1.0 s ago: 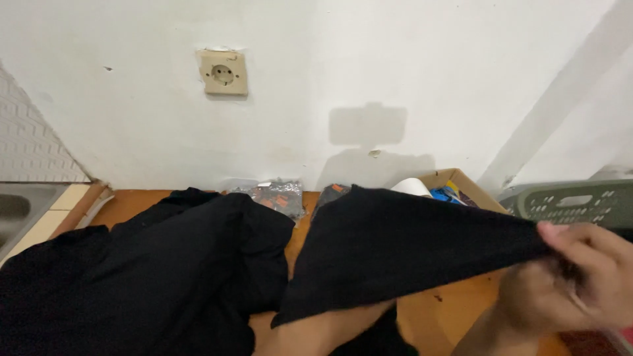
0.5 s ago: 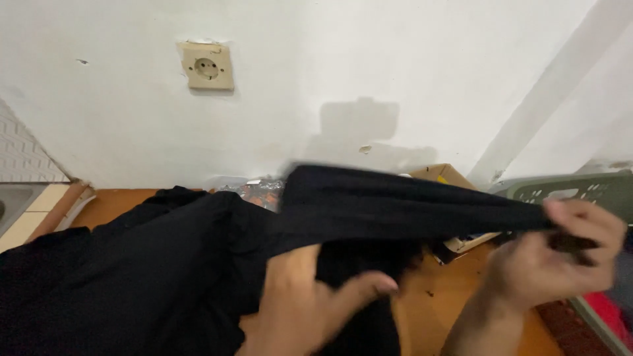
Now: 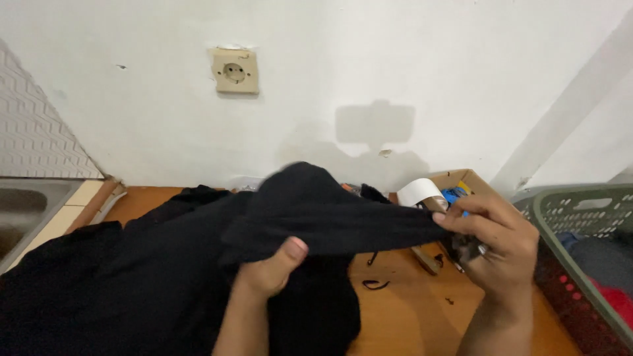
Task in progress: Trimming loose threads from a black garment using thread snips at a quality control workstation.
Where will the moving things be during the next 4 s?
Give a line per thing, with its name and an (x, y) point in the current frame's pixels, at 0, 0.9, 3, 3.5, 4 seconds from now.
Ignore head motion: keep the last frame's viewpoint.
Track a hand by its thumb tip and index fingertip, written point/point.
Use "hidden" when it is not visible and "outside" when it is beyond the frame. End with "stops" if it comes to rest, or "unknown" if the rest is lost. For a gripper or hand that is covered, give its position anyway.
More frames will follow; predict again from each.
black garment: (321, 227) (343, 226) (370, 275) (348, 282) (364, 281)
metal thread snips: (467, 249) (418, 274) (515, 255) (492, 254) (467, 266)
left hand: (299, 241)/(286, 204) (379, 280)/(404, 267) unknown
right hand: (454, 213)/(437, 219) (420, 241)/(402, 227) (498, 222)/(506, 220) (474, 210)/(482, 213) (460, 223)/(457, 222)

